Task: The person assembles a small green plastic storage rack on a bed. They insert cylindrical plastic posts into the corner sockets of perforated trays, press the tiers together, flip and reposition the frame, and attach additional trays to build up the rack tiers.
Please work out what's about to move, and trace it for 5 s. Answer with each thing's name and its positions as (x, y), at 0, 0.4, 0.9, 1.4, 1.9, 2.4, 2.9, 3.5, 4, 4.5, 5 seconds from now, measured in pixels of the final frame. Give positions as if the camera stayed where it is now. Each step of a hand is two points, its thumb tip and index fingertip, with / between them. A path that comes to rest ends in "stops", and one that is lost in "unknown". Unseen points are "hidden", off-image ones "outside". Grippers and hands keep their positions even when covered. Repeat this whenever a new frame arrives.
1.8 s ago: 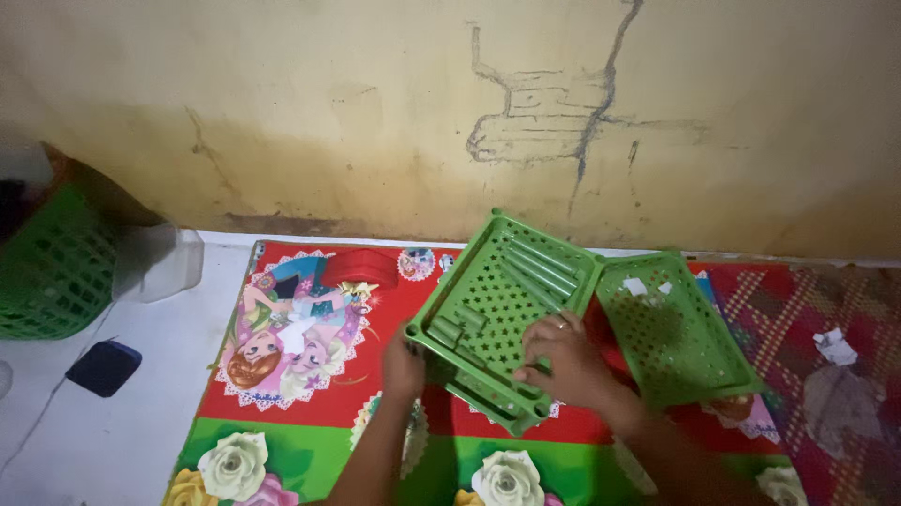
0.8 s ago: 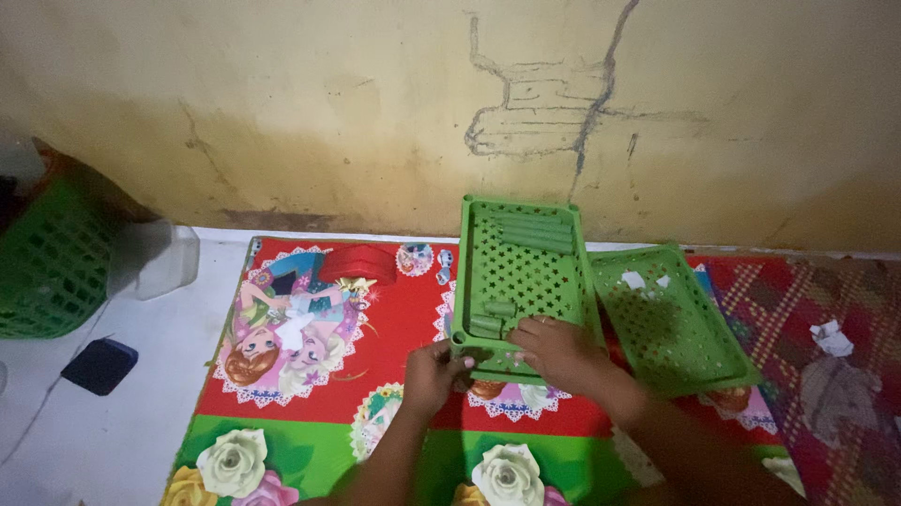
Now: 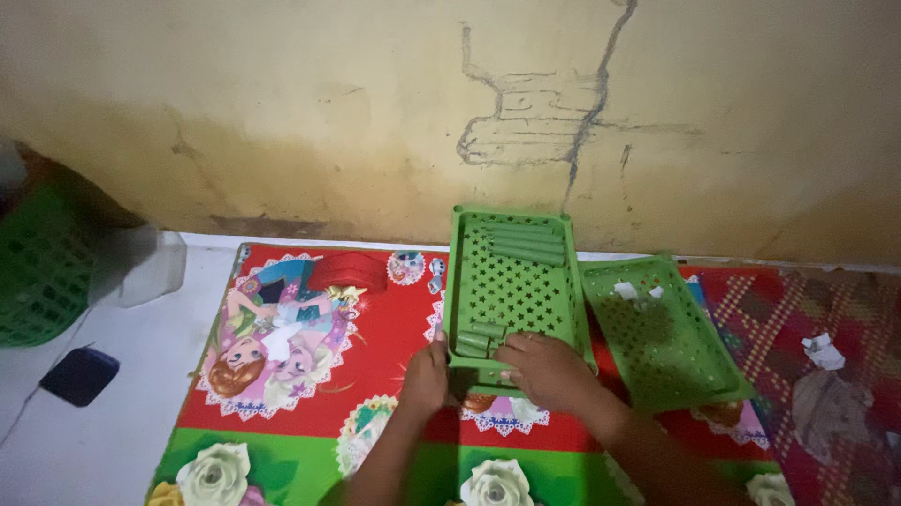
green perforated plastic rack: (515, 298) (509, 301) (502, 323) (490, 319) (484, 308) (486, 306) (485, 307) (471, 305) (473, 316) (490, 321) (483, 318)
long green plastic post: (527, 256) (527, 256) (504, 282) (595, 291) (612, 311) (611, 312) (600, 316) (563, 214) stops
long green plastic post: (528, 246) (528, 246) (528, 246) (528, 246) (528, 246) (528, 246) (528, 246) (528, 246) (528, 246) (465, 294) (577, 316)
left hand: (438, 333)/(444, 359) (438, 339)/(441, 366) (449, 343)/(441, 327) (463, 357)/(436, 333) (444, 341)/(429, 317) (447, 336)/(426, 310) (448, 340)/(432, 314) (449, 350)/(423, 334) (402, 329)/(371, 302) (409, 338)/(391, 297) (414, 334)/(395, 296)
right hand: (506, 379)/(500, 361) (523, 324)/(523, 315) (515, 300)/(507, 274) (607, 287)/(595, 275) (610, 303)/(617, 290) (605, 308)/(609, 300) (593, 314)/(598, 304) (583, 331)/(610, 331) (562, 303)/(561, 285) (460, 325)/(450, 321) (589, 292)/(576, 281)

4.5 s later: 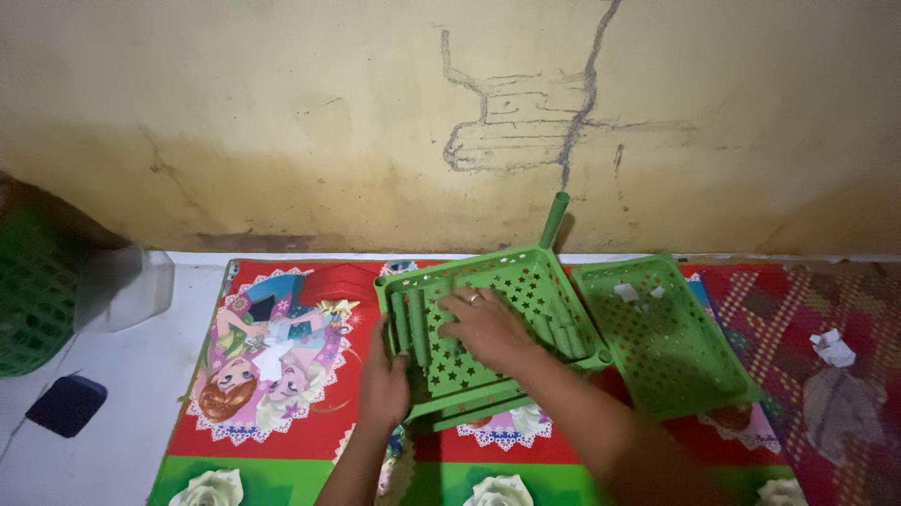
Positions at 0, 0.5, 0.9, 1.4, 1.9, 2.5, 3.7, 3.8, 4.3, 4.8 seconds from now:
green perforated plastic rack: (486, 332) (479, 329) (482, 327) (485, 326) (487, 327) (474, 314) (494, 307) stops
long green plastic post: (450, 312) (573, 328) (578, 313) (657, 326) (654, 328) (576, 198) stops
long green plastic post: (418, 326) (418, 326) (418, 326) (418, 326) (418, 326) (418, 326) (587, 324) (618, 347) (616, 333) (605, 339)
left hand: (402, 353)/(382, 311) (408, 349)/(387, 310) (407, 347)/(387, 307) (409, 346)/(391, 303) (410, 347)/(394, 305) (433, 366)/(397, 345) (439, 338)/(433, 329) stops
right hand: (454, 338)/(443, 334) (586, 298)/(573, 287) (554, 317)/(547, 311) (655, 288)/(655, 314) (607, 313)/(615, 328) (505, 357)/(544, 333) (583, 315)/(574, 294) (614, 296)/(614, 306) (583, 300)/(592, 318) (570, 316)/(589, 334)

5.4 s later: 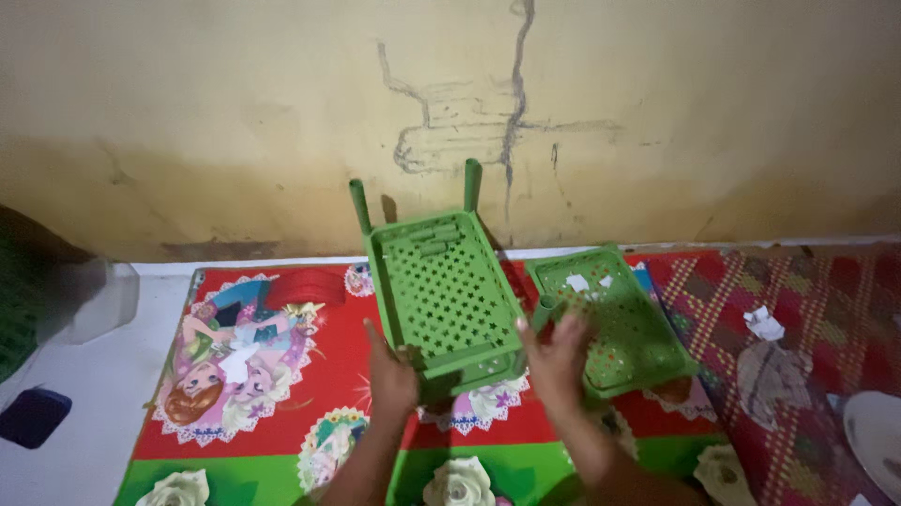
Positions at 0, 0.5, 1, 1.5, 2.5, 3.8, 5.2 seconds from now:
green perforated plastic rack: (446, 301) (427, 318) (416, 307) (417, 308) (417, 305) (414, 299) (439, 326)
long green plastic post: (458, 354) (458, 354) (479, 292) (483, 312) (519, 308) (566, 345) (566, 345)
left hand: (402, 346)/(365, 319) (419, 373)/(407, 331) (440, 359)/(424, 347) (438, 360)/(425, 344) (444, 352)/(426, 338) (397, 354)/(392, 345) (421, 303)/(414, 287)
right hand: (522, 326)/(548, 325) (510, 307)/(533, 278) (498, 324)/(492, 330) (496, 317)/(490, 318) (519, 282)/(518, 308) (421, 306)/(420, 298) (477, 400)/(483, 384)

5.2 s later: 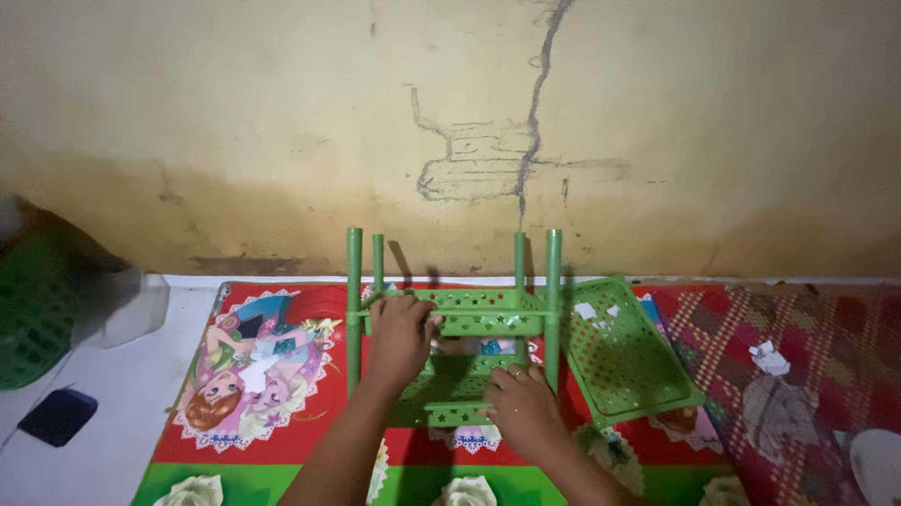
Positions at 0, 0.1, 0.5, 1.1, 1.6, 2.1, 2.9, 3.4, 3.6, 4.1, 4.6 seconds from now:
green perforated plastic rack: (453, 344) (452, 342) (456, 347) (462, 337) (462, 338) (452, 318) (446, 333) (439, 320) (438, 323) (437, 323) (446, 326)
short green plastic foot: hidden hidden hidden hidden hidden hidden hidden hidden hidden (467, 416) (555, 339)
left hand: (438, 321)/(433, 306) (436, 332)/(431, 307) (434, 407)/(436, 378) (406, 394)/(412, 379) (408, 392)/(413, 377) (405, 333)/(414, 319) (420, 311)/(423, 277) (441, 329)/(426, 328) (441, 333)/(428, 331) (442, 330)/(427, 330) (488, 335)/(473, 329)
right hand: (487, 417)/(494, 402) (489, 416)/(495, 402) (485, 379)/(489, 373) (396, 329)/(387, 304) (398, 335)/(400, 316) (475, 332)/(488, 311) (478, 346)/(492, 327) (461, 415)/(467, 396) (448, 459)/(441, 432) (471, 438)/(469, 409) (546, 354)/(554, 347)

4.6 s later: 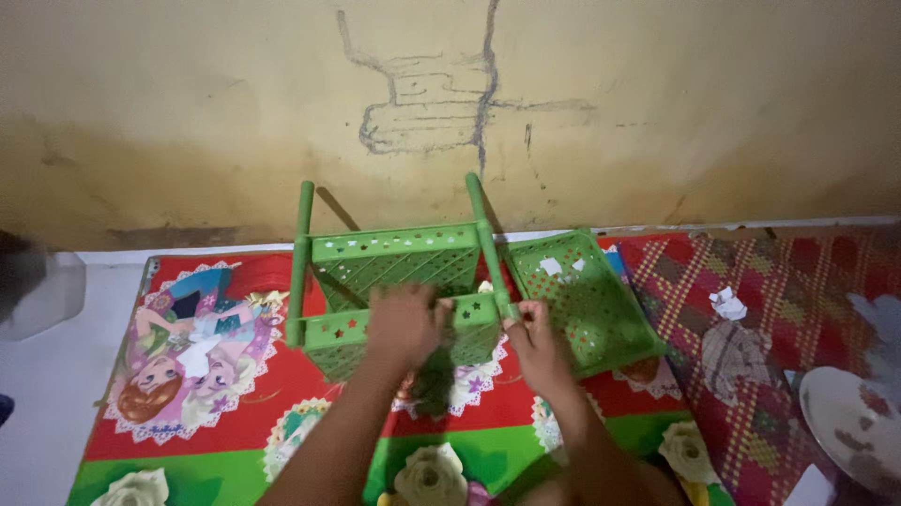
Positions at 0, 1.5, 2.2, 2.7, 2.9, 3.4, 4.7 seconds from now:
green perforated plastic rack: (400, 295) (346, 297) (347, 306) (347, 294) (382, 286) (410, 285) (386, 278)
short green plastic foot: (511, 315) (451, 308) stops
short green plastic foot: hidden (428, 382) (465, 358) (482, 341) (510, 319) (509, 298) (268, 340)
left hand: (446, 303)/(430, 297) (407, 343)/(403, 296) (417, 339)/(405, 296) (406, 319)/(389, 272) (384, 324)/(362, 278) (364, 334)/(349, 308) (434, 326)/(408, 274)
right hand: (508, 318)/(517, 310) (470, 388)/(474, 369) (446, 355)/(458, 342) (487, 341)/(492, 343) (516, 324)/(523, 326) (503, 307)/(522, 308) (462, 370)/(485, 291)

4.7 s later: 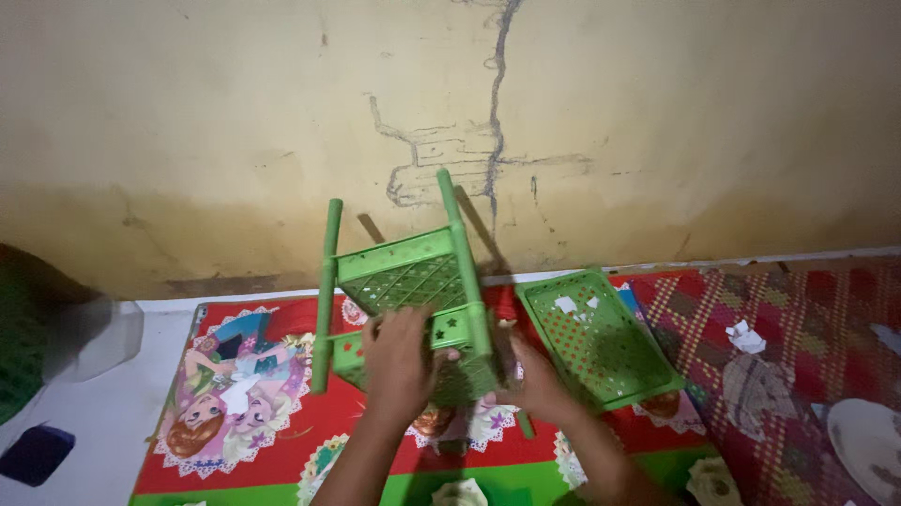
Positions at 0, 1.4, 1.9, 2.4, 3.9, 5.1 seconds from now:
green perforated plastic rack: (412, 312) (405, 333) (406, 330) (405, 330) (424, 310) (426, 308)
short green plastic foot: (525, 423) (523, 377) (505, 348) (348, 333) stops
short green plastic foot: (452, 446) (452, 446) (452, 446) (452, 446) (450, 438) (502, 319)
left hand: (455, 355)/(431, 308) (466, 360)/(454, 321) (469, 363)/(455, 324) (468, 365)/(456, 324) (468, 329)/(440, 292) (468, 330)/(442, 292)
right hand: (482, 399)/(501, 324) (512, 378)/(518, 374) (493, 361)/(511, 355) (494, 370)/(503, 325) (457, 458)/(458, 449) (500, 347)/(518, 300)

